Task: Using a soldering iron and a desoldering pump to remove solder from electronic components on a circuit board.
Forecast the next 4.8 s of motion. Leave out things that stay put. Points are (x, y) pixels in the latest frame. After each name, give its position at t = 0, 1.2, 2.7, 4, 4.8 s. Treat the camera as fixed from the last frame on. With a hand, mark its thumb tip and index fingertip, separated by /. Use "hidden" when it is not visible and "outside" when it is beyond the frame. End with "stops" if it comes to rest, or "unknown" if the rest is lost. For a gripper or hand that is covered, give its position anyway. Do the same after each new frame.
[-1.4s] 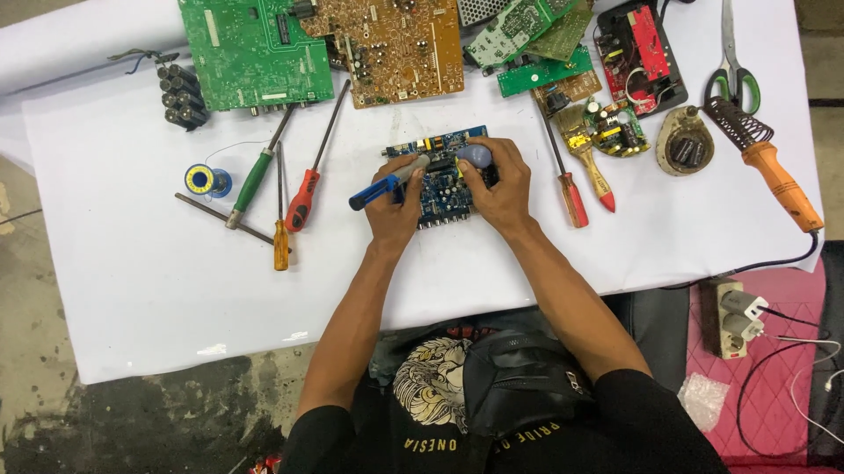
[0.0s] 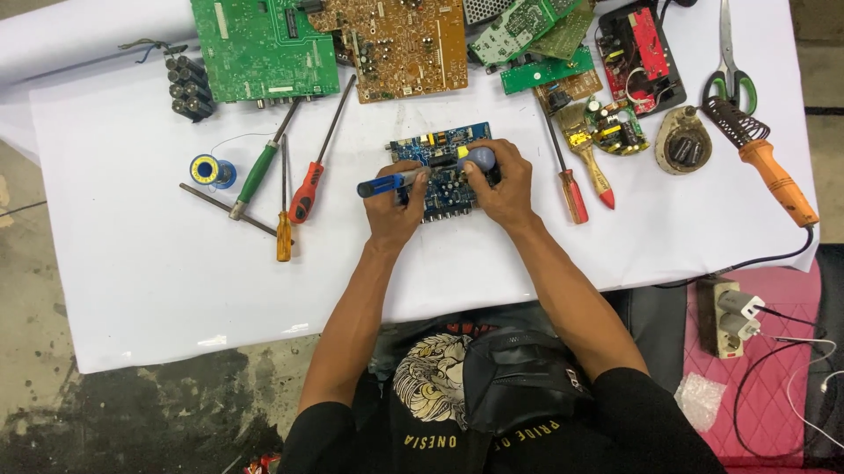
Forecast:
blue-handled pen-shaped tool: (392, 182) (388, 183) (369, 183) (367, 182) (375, 183)
left hand: (424, 173)/(419, 168) (425, 176)/(420, 168) (410, 178)/(408, 172) (407, 175)/(406, 170) (416, 173)/(412, 167)

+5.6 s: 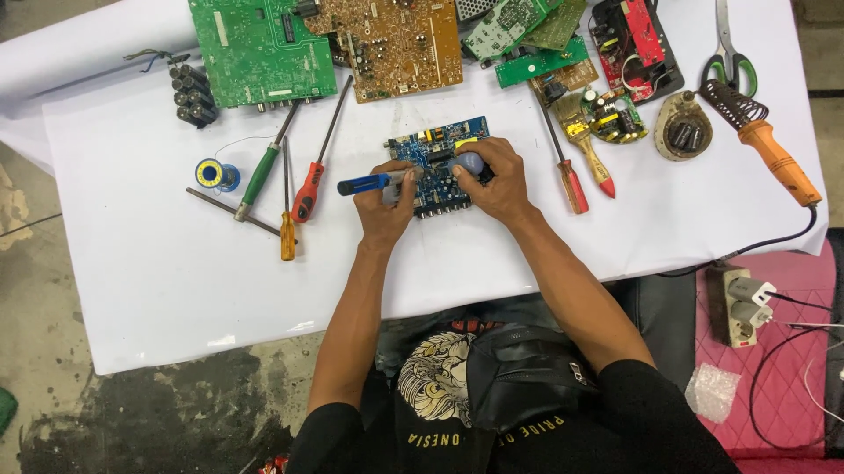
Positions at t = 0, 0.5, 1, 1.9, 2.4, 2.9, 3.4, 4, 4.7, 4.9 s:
blue-handled pen-shaped tool: (373, 182) (371, 180) (368, 186) (373, 185) (375, 189) (374, 192) (372, 193) (385, 192) (407, 201) (415, 205)
tool with rounded gray-blue handle: (467, 163) (471, 162) (449, 177) (446, 191) (451, 196) (450, 191) (457, 191) (480, 171) (501, 174) (499, 175)
left hand: (411, 172)/(408, 166) (410, 173)/(407, 169) (403, 178)/(400, 176) (404, 175)/(400, 173) (406, 179)/(403, 178) (408, 179)/(405, 176) (407, 179)/(406, 178) (419, 184)/(415, 186) (440, 193)/(436, 191) (447, 194)/(439, 189)
right hand: (454, 166)/(458, 155) (458, 164)/(462, 154) (436, 184)/(440, 166) (431, 199)/(433, 179) (432, 200)/(438, 187) (432, 195)/(438, 184) (440, 191)/(445, 183) (464, 169)/(468, 159) (485, 173)/(488, 165) (483, 174)/(488, 165)

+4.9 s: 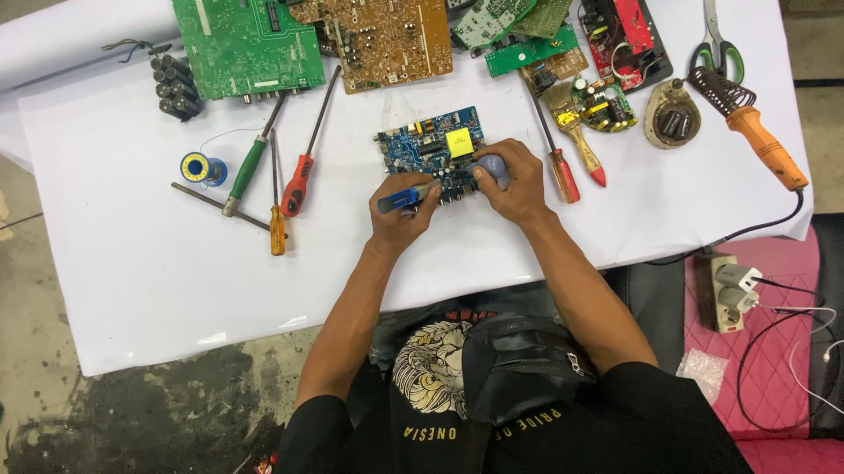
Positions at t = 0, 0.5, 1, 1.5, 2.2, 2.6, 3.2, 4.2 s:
blue-handled pen-shaped tool: (405, 198) (420, 179) (421, 177) (426, 170) (417, 178) (422, 180) (418, 184) (420, 187)
tool with rounded gray-blue handle: (489, 166) (506, 155) (505, 156) (515, 149) (511, 148) (514, 154) (512, 151) (511, 140)
left hand: (437, 185)/(429, 180) (455, 173)/(447, 161) (456, 172)/(448, 159) (458, 165)/(450, 154) (455, 170)/(448, 163) stops
right hand: (473, 165)/(478, 156) (495, 148)/(494, 145) (490, 152)/(492, 151) (502, 143)/(502, 145) (498, 144)/(496, 146) (500, 150)/(500, 154) (497, 148)/(497, 150) (503, 137)/(504, 127)

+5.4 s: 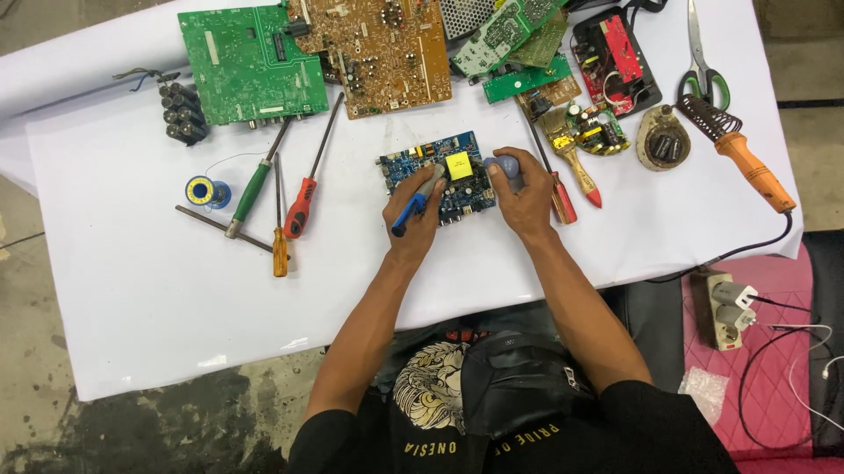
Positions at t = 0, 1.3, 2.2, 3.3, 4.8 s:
blue-handled pen-shaped tool: (417, 203) (380, 193) (375, 189) (380, 191) (383, 195)
tool with rounded gray-blue handle: (502, 166) (459, 163) (459, 158) (458, 163) (446, 166)
left hand: (441, 181)/(432, 168) (406, 175)/(397, 170) (403, 175)/(393, 171) (409, 174)/(399, 167) (409, 176)/(403, 167)
right hand: (492, 165)/(495, 155) (447, 167)/(453, 151) (445, 163)/(453, 151) (445, 169)/(453, 155) (434, 174)/(439, 159)

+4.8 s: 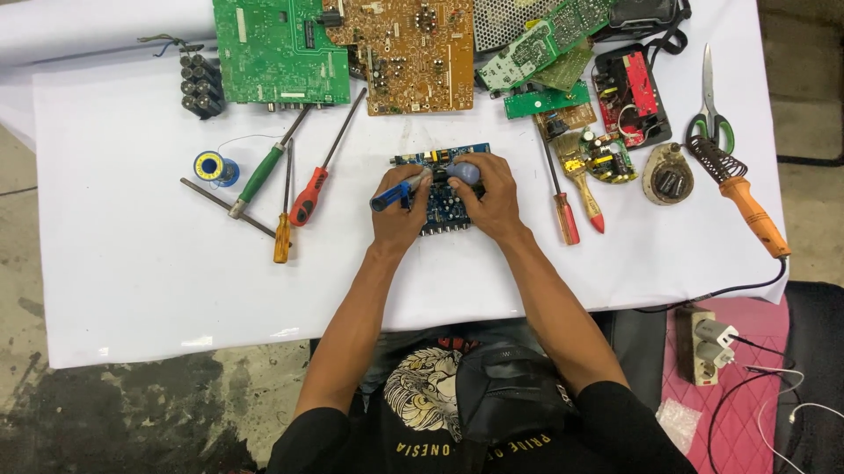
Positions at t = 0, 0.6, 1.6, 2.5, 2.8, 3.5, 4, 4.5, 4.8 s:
blue-handled pen-shaped tool: (398, 192) (396, 190) (401, 190) (403, 191) (401, 192) (388, 186) (383, 186) stops
tool with rounded gray-blue handle: (463, 172) (469, 168) (480, 165) (475, 168) (474, 170) (468, 169) (468, 171) (448, 175) (446, 174)
left hand: (426, 177)/(422, 168) (431, 178)/(427, 168) (435, 178)/(430, 168) (432, 176)/(428, 169) (429, 176)/(426, 169) (418, 172)/(411, 167) (417, 171)/(409, 167) (406, 168)/(399, 164) (407, 168)/(401, 163)
right hand: (450, 179)/(457, 164) (457, 173)/(464, 160) (469, 166)/(474, 156) (462, 169)/(473, 160) (463, 169)/(473, 161) (456, 174)/(465, 160) (455, 174)/(462, 161) (437, 180)/(443, 165) (435, 179)/(440, 164)

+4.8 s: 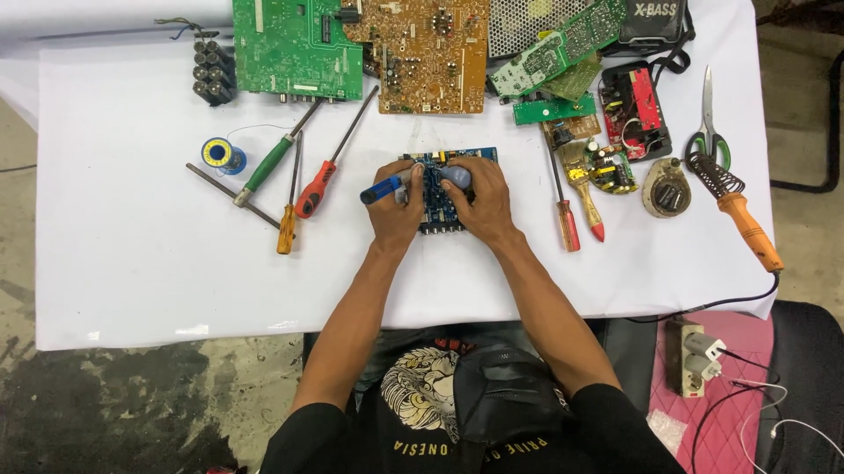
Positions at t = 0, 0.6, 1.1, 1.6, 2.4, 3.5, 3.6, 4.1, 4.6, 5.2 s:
blue-handled pen-shaped tool: (388, 186) (385, 186) (398, 181) (397, 184) (402, 187) (400, 187) (403, 189) stops
tool with rounded gray-blue handle: (455, 175) (454, 174) (452, 175) (456, 175) (456, 177) (459, 175) (456, 176) (520, 160) (499, 165) (500, 162)
left hand: (418, 167)/(412, 162) (413, 167)/(406, 157) (418, 164)/(413, 159) (421, 168)/(415, 163) (423, 170)/(415, 165) (421, 170)/(417, 164) (425, 171)/(418, 166) (437, 178)/(433, 170) stops
right hand: (444, 180)/(450, 165) (441, 183)/(449, 164) (441, 183)/(447, 163) (443, 183)/(449, 165) (442, 183)/(451, 167) (445, 182)/(453, 167) (443, 181)/(450, 166) (513, 160)/(512, 149) (487, 166)/(493, 158) (487, 162)/(495, 151)

